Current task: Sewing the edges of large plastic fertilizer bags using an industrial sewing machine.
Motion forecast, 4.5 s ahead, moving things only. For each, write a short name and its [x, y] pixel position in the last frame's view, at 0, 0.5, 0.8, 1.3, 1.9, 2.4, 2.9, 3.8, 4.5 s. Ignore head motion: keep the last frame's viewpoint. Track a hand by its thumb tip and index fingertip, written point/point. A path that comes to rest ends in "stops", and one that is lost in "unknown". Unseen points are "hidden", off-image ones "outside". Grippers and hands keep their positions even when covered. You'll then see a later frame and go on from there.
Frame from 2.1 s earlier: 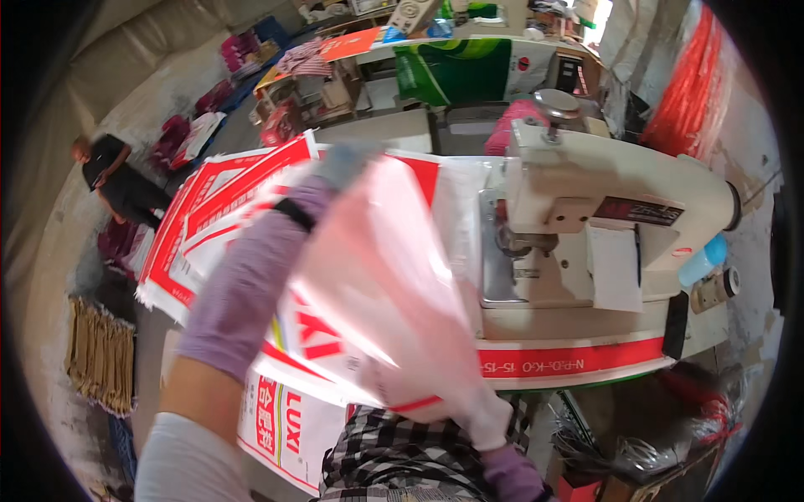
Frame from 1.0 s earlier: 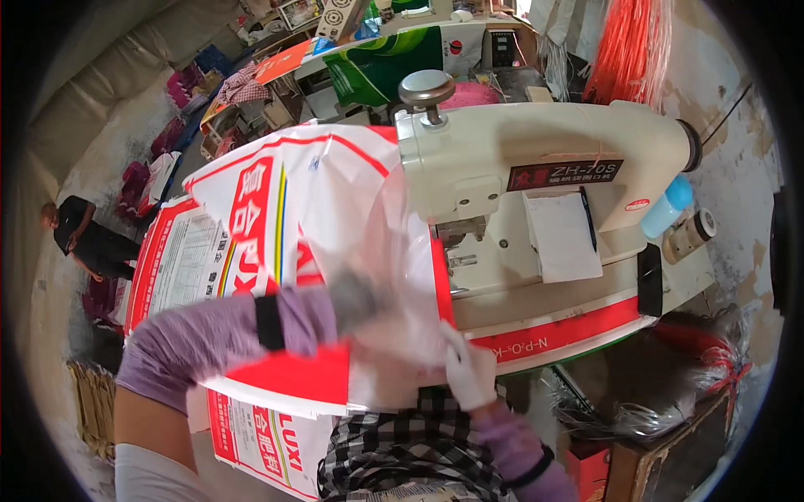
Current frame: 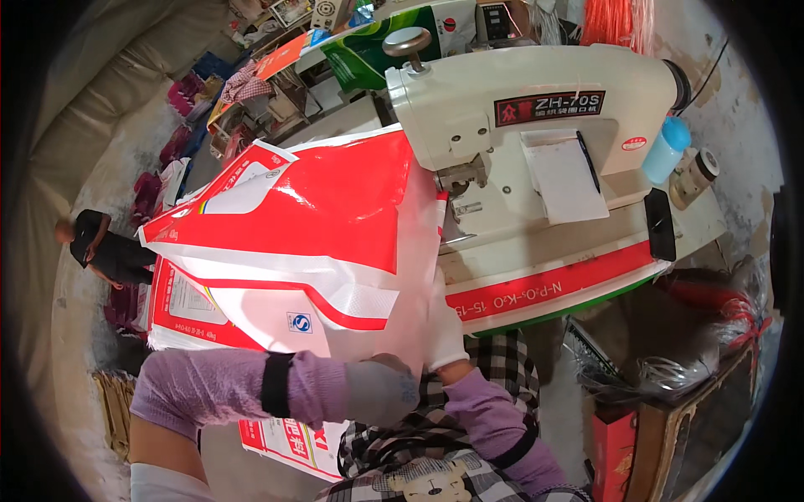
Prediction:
red and white fertilizer bag: [301, 251] [296, 247] [306, 234] [300, 256] [289, 264] [295, 254] [298, 236] [157, 242] [279, 249]
left hand: [385, 407]/[390, 399] [437, 367]/[440, 351] [447, 360]/[441, 345] [413, 371]/[403, 361] [430, 371]/[430, 358] [409, 386]/[425, 374] [438, 392]/[448, 383] [111, 258]/[104, 250] [416, 211]/[427, 198]
right hand: [413, 304]/[442, 272] [429, 247]/[436, 244] [428, 284]/[429, 265] [448, 373]/[439, 362] [458, 348]/[457, 358] [448, 290]/[463, 248] [439, 251]/[442, 246] [456, 342]/[461, 314] [432, 398]/[427, 397]

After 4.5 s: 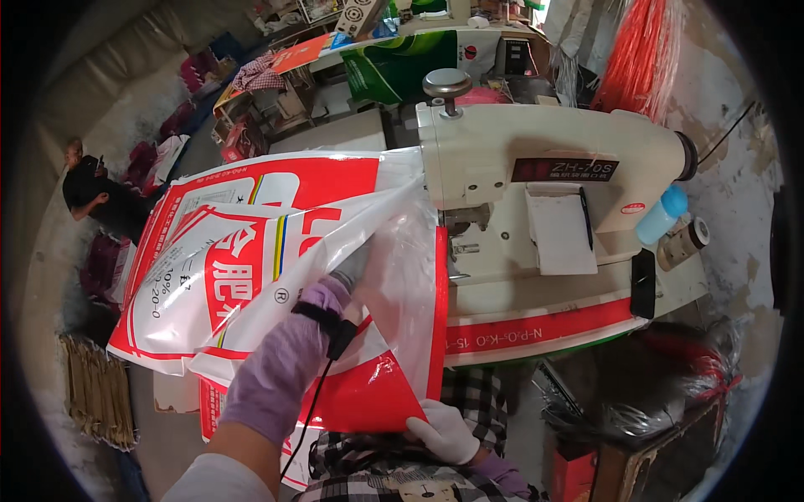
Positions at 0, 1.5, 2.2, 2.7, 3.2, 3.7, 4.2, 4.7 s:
red and white fertilizer bag: [276, 270] [250, 251] [209, 441] [251, 421] [235, 410] stops
red and white fertilizer bag: [240, 275] [240, 275] [240, 275] [240, 275] [240, 275] [252, 264] [247, 267] [246, 264]
left hand: [412, 241]/[424, 229] [169, 319]/[165, 306] outside [324, 501]/outside [377, 365]/[356, 331] [340, 318]/[343, 309] [326, 325]/[326, 314] [303, 344]/[308, 349]
right hand: [408, 424]/[403, 421] [329, 359]/[329, 354] [324, 402]/[323, 402] [379, 378]/[380, 375] [327, 415]/[321, 408] [359, 323]/[371, 332] [317, 339]/[325, 330] [331, 377]/[328, 373]

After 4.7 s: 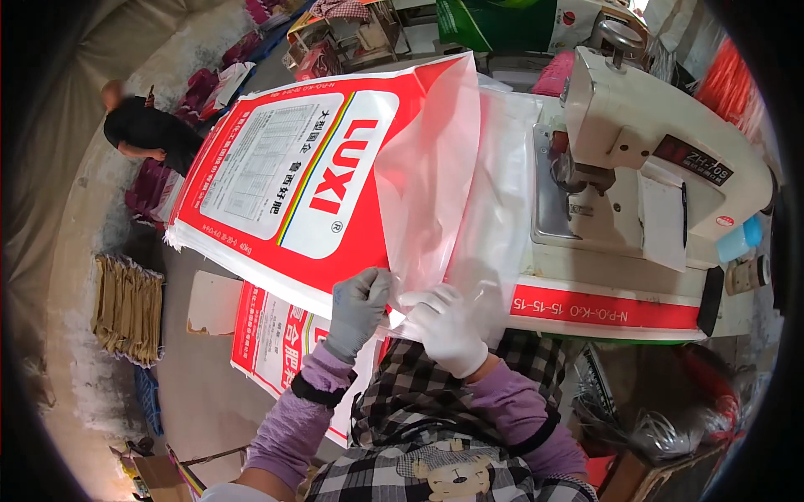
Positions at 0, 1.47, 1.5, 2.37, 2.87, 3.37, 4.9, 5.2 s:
red and white fertilizer bag: [327, 182] [322, 223] [319, 225] [330, 231] [320, 234] [374, 216] [389, 202] [400, 194]
left hand: [391, 278]/[392, 285] [248, 397]/[245, 385] [245, 395]/[242, 383] [256, 381]/[240, 371] [254, 407]/[256, 396] [415, 86]/[426, 75] [471, 335]/[463, 348] [484, 368]/[491, 354]
right hand: [418, 322]/[415, 317] [497, 217]/[521, 196] [502, 219]/[526, 198] [500, 241]/[505, 213] [497, 182]/[502, 160] [522, 331]/[527, 310] [515, 295]/[500, 278] [538, 289]/[538, 258]

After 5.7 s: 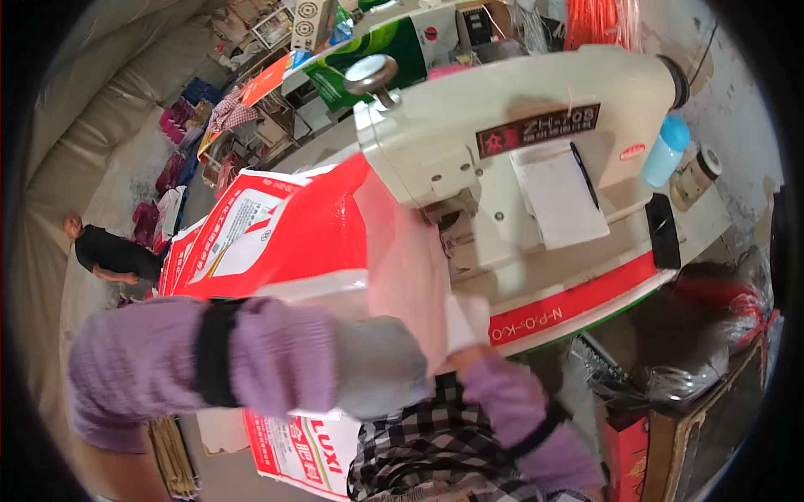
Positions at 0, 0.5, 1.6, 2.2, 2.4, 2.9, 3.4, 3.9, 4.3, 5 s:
red and white fertilizer bag: [314, 245] [287, 274] [245, 207] [292, 286] [292, 287] [286, 293] [281, 300] [301, 300] [301, 266] [265, 332]
left hand: [378, 404]/[385, 392] [422, 421]/[415, 405] [140, 120]/[145, 106] [408, 355]/[411, 305] [405, 270]/[400, 260] [442, 250]/[432, 223] [419, 251]/[402, 231] [433, 451]/[452, 427] [234, 367]/[225, 342] [249, 441]/[264, 429]
right hand: [435, 310]/[440, 310] [433, 294]/[440, 282] [438, 362]/[434, 340] [420, 422]/[412, 413] [412, 430]/[410, 421] [410, 440]/[420, 431] [399, 450]/[412, 438] [458, 417]/[455, 410] [416, 393]/[422, 383] [398, 341]/[400, 318]

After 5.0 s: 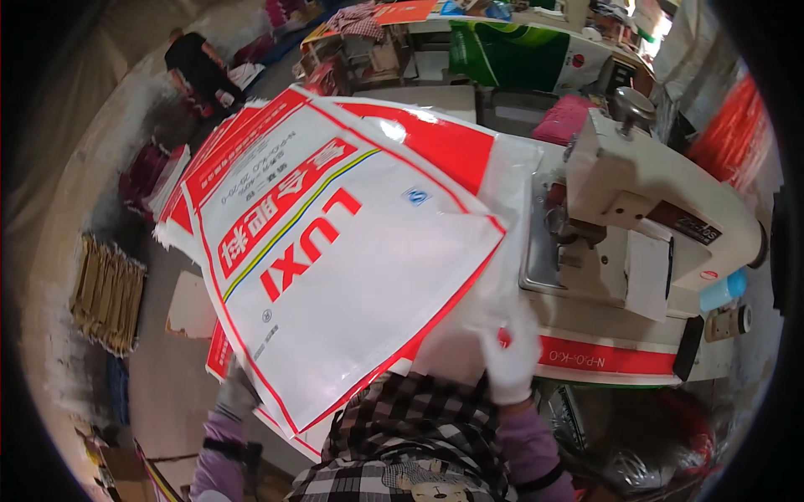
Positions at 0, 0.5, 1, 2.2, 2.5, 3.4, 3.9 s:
red and white fertilizer bag: [327, 251] [208, 405] [284, 364] [259, 361] stops
red and white fertilizer bag: [421, 141] [421, 141] [421, 141] [309, 208] [318, 213] [336, 207] [325, 214]
left hand: [237, 350]/[258, 345] outside [331, 479]/[336, 479] [462, 325]/[460, 317] [440, 325]/[441, 311] [410, 319]/[401, 304] [397, 303]/[389, 305]
right hand: [478, 330]/[492, 309] [310, 401]/[301, 399] [414, 347]/[413, 341] [509, 337]/[506, 323] [453, 322]/[452, 324] [402, 322]/[411, 320] [387, 342]/[380, 335]

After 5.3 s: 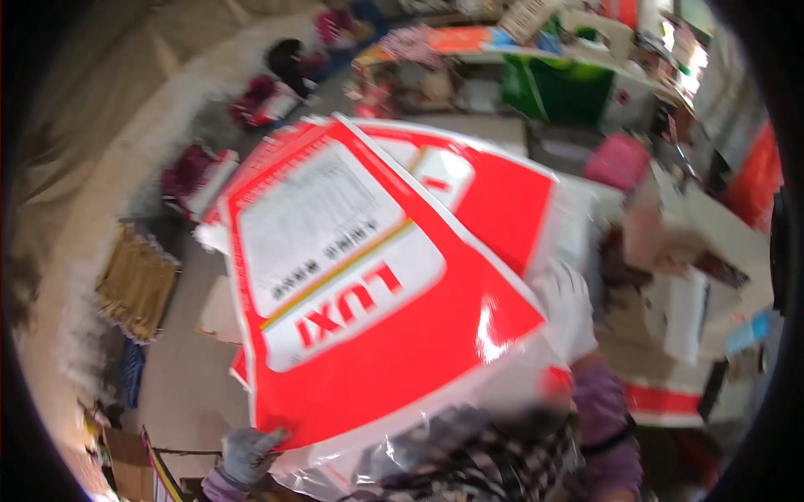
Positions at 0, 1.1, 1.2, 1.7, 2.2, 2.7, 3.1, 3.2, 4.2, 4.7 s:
red and white fertilizer bag: [358, 289] [481, 333] [479, 335] [508, 207] [483, 282] [512, 268] [482, 259] [496, 227] [522, 244] [490, 243]
left hand: [273, 446]/[268, 429] [565, 265]/[570, 267] [566, 259]/[570, 260] [488, 227]/[495, 219] [506, 437]/[501, 438] [492, 488]/[487, 460] [604, 343]/[603, 324] [562, 372]/[549, 330] [421, 125]/[463, 81] [199, 146]/[201, 114]
right hand: [539, 305]/[538, 293] [528, 490]/[529, 483] [525, 493]/[526, 485] [570, 336]/[575, 314] [564, 378]/[544, 355] [512, 393]/[547, 370] [555, 317]/[553, 323] [553, 327]/[549, 333] [551, 345]/[564, 332] [495, 399]/[490, 393]

